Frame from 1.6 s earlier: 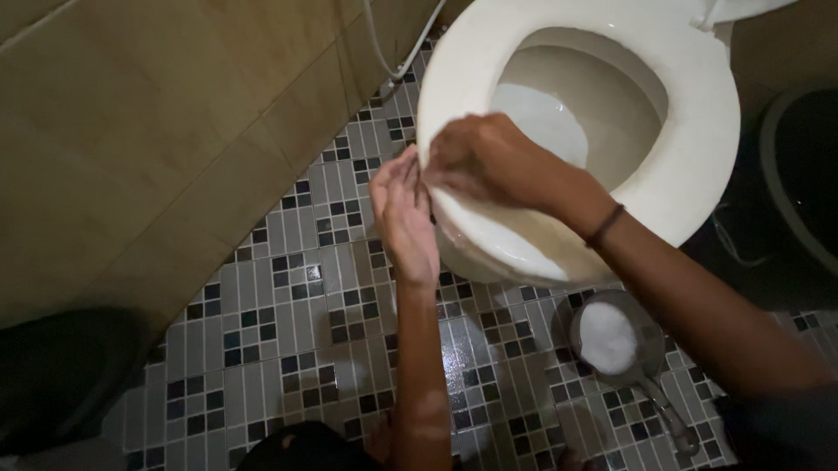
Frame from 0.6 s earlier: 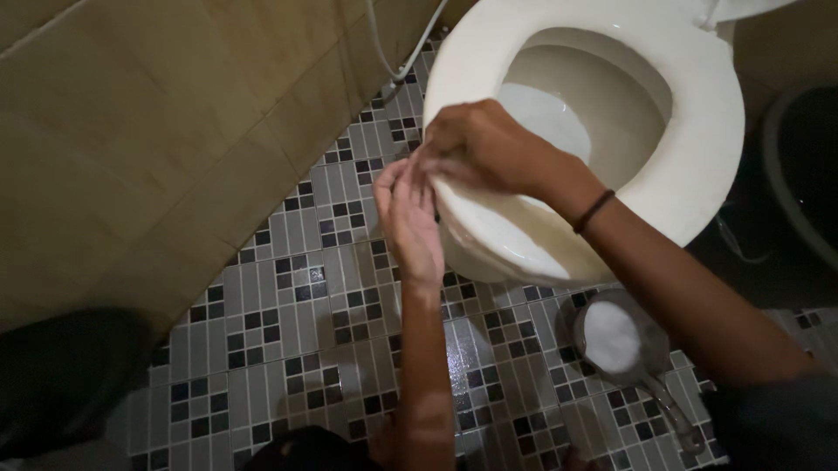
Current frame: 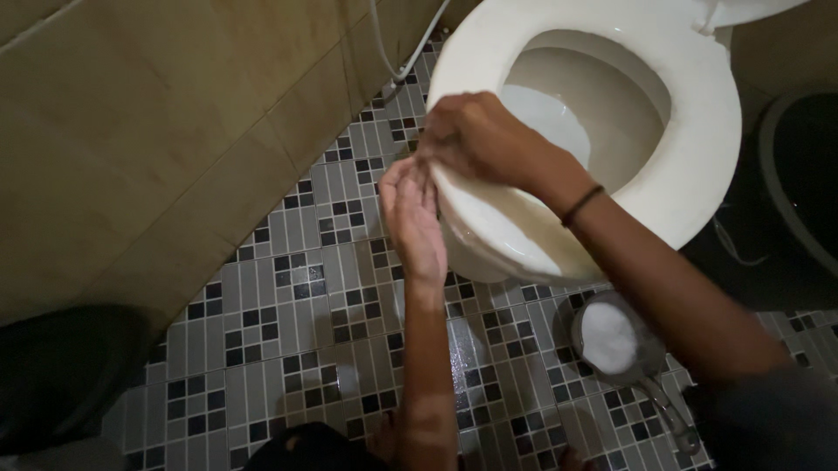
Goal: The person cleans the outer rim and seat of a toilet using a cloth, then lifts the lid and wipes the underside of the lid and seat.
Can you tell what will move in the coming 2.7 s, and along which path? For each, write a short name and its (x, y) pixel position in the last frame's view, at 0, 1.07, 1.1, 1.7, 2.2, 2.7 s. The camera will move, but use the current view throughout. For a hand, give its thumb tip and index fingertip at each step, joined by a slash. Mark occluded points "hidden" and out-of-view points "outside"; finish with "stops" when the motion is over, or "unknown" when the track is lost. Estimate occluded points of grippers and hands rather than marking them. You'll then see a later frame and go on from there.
small green scrubbing cloth: (441, 147) (490, 123) (489, 113) (486, 100) (453, 97) (470, 179)
left hand: (413, 181)/(410, 158) (423, 187)/(408, 160) (425, 188)/(408, 160) (459, 190)/(416, 159) (462, 192)/(428, 162) (445, 182)/(418, 162)
right hand: (427, 155)/(425, 145) (464, 140)/(464, 136) (463, 130)/(465, 127) (461, 116)/(465, 108) (437, 108)/(434, 103) (459, 189)/(460, 180)

